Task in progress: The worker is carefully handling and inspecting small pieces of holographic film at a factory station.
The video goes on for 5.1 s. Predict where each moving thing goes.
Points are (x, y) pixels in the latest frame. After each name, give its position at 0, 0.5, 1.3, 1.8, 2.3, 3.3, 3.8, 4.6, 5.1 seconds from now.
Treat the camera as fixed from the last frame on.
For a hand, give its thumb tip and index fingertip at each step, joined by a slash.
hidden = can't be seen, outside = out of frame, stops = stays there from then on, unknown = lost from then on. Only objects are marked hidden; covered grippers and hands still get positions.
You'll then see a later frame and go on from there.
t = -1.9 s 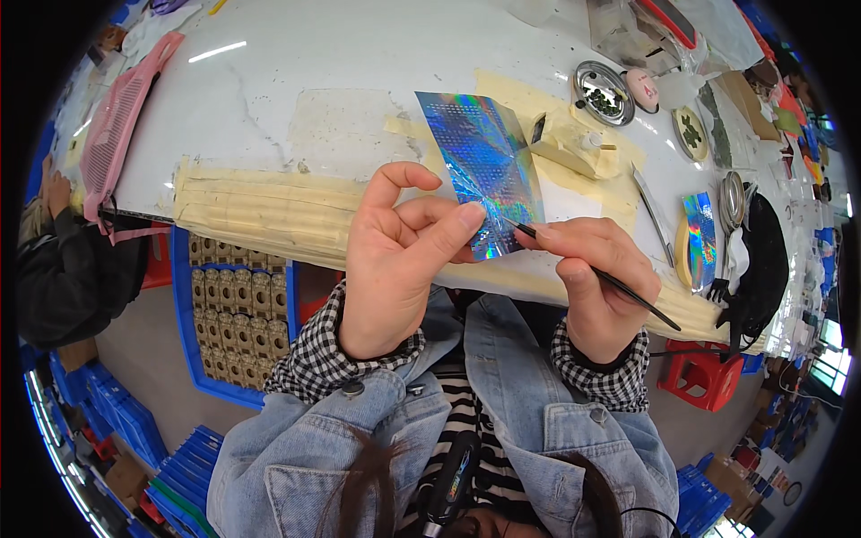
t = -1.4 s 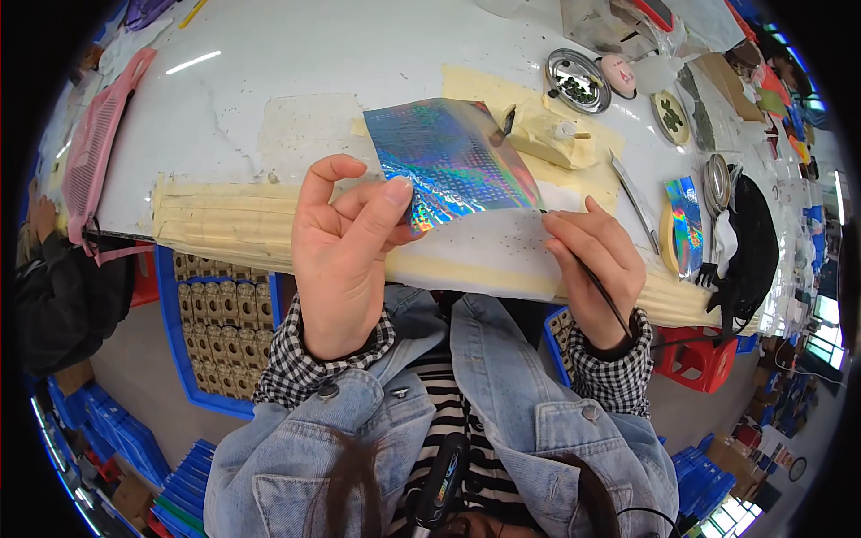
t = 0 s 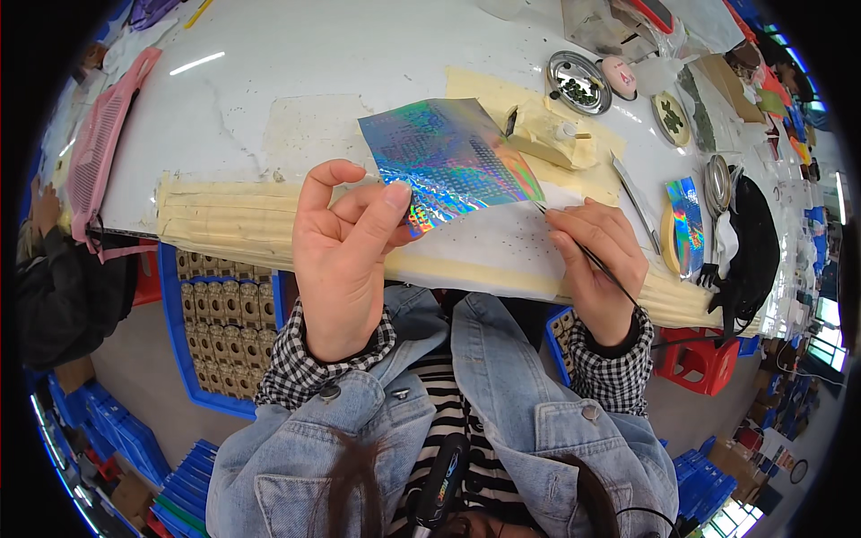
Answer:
black tweezers: (596, 261) (593, 261) (574, 277) (600, 275) (582, 325) (544, 331) (544, 331) (518, 342) (543, 339)
left hand: (391, 195)/(360, 168) (391, 195)/(360, 168) (381, 195)/(357, 165) (380, 194)/(355, 163) (409, 205)/(381, 159) (426, 224)/(389, 184) (426, 226)/(387, 187) (421, 219)/(393, 187) (416, 215)/(385, 184)
right hand: (554, 234)/(557, 216) (553, 238)/(558, 219) (542, 250)/(542, 229) (560, 252)/(564, 234) (523, 304)/(539, 250) (469, 303)/(475, 255) (469, 296)/(473, 252) (460, 288)/(462, 255) (476, 305)/(484, 262)

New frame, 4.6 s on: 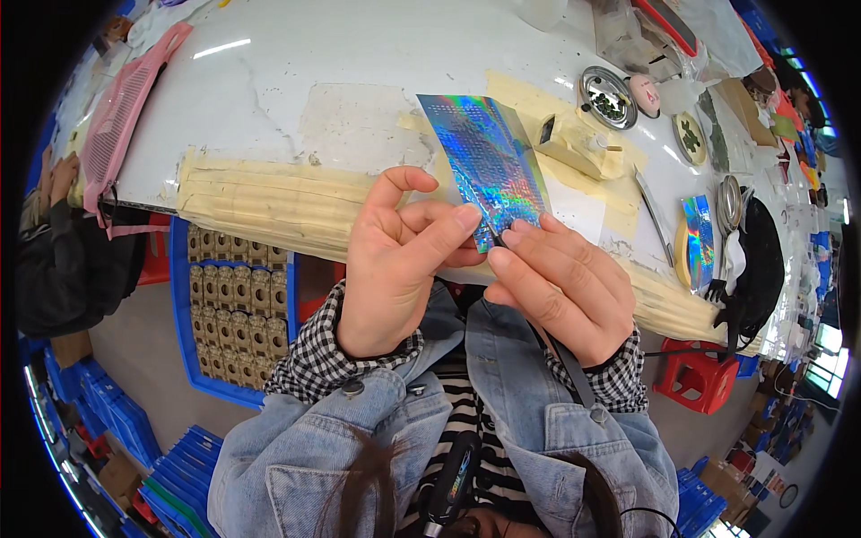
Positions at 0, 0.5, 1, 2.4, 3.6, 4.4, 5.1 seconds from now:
black tweezers: (549, 336) (572, 335) (580, 327) (568, 343) (563, 343) (578, 312) (608, 347)
left hand: (462, 212)/(433, 180) (457, 209)/(426, 176) (440, 196)/(409, 163) (472, 227)/(434, 186) (474, 223)/(440, 188) (439, 198)/(406, 166) (457, 213)/(423, 165)
right hand: (494, 282)/(502, 250) (509, 300)/(523, 257) (546, 287)/(551, 260) (503, 297)/(511, 260) (501, 292)/(509, 255) (546, 266)/(549, 241) (545, 318)/(563, 282)

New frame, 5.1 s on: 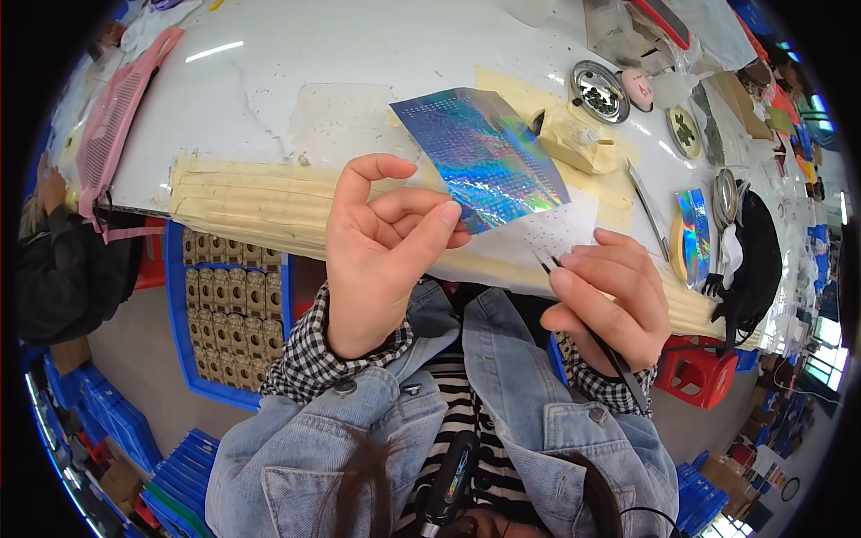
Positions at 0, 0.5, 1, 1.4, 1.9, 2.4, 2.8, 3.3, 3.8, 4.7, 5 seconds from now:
holographic film sheet: (483, 155) (478, 155) (472, 151) (467, 150) (462, 150) (460, 147) (466, 146) (463, 153) (446, 143) stops
black tweezers: (603, 344) (558, 336) (558, 329) (561, 328) (563, 324) (565, 319) (551, 338) (569, 336) (567, 310) (601, 306) (567, 325)
left hand: (447, 210)/(412, 162) (457, 221)/(422, 176) (462, 227)/(424, 172) (465, 231)/(422, 172) (467, 232)/(423, 175) (469, 232)/(424, 177) (465, 229)/(426, 176) (457, 222)/(416, 172) (431, 204)/(389, 161) (436, 208)/(396, 161) (444, 213)/(399, 164)
right hand: (538, 315)/(555, 278) (489, 295)/(494, 252) (491, 289)/(500, 245) (492, 286)/(498, 244) unknown

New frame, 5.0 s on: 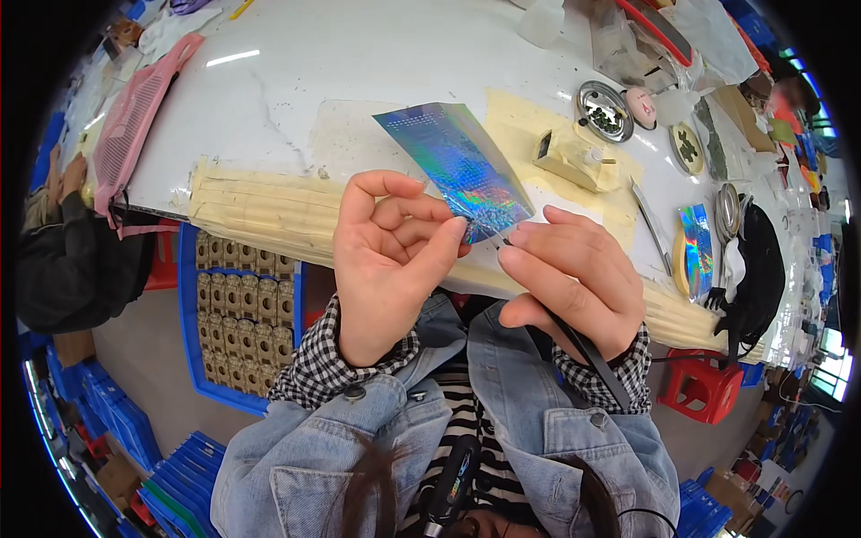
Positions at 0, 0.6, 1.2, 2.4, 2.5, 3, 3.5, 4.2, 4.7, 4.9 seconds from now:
holographic film sheet: (461, 167) (463, 165) (455, 164) (459, 163) (458, 163) (460, 167) (462, 166) (464, 166) (438, 171) (459, 174)
black tweezers: (568, 334) (557, 333) (552, 336) (545, 343) (545, 344) (561, 347) (569, 340) (588, 349) (560, 356) (540, 348)
right hand: (499, 323)/(512, 254) (486, 305)/(487, 247) (482, 302)/(487, 245) (479, 299)/(486, 253) (480, 300)/(487, 254) (491, 314)/(498, 264) (530, 303)/(537, 272) (523, 324)/(537, 273) (490, 328)/(498, 277) (466, 318)/(470, 266)

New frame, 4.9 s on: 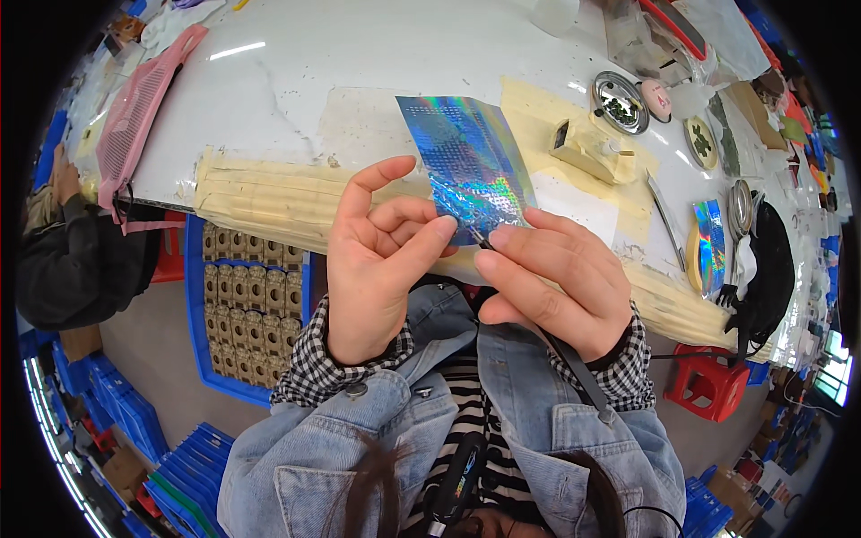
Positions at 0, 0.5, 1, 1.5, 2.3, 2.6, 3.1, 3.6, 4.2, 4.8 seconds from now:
left hand: (446, 225)/(411, 165) (455, 231)/(413, 171) stops
right hand: (479, 312)/(485, 258) (474, 303)/(483, 248) (478, 300)/(483, 245) (481, 304)/(486, 243) (482, 300)/(486, 242) (480, 296)/(489, 240) (480, 297)/(487, 237) (476, 291)/(485, 239) (501, 310)/(511, 256) (478, 295)/(490, 239)

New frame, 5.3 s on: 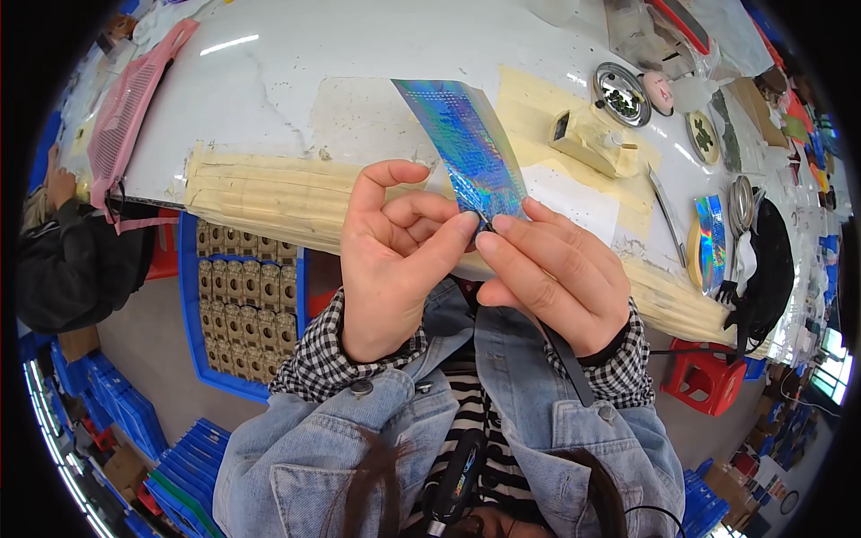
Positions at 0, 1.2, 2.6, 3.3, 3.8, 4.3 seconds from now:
black tweezers: (552, 336) (600, 343) (554, 338) stops
left hand: (463, 224)/(422, 167) (450, 212)/(408, 161) (456, 220)/(415, 171) (456, 220)/(415, 171) (456, 214)/(419, 168) (460, 220)/(418, 170)
right hand: (478, 290)/(491, 234) (547, 312)/(564, 269) (484, 295)/(494, 240) stops

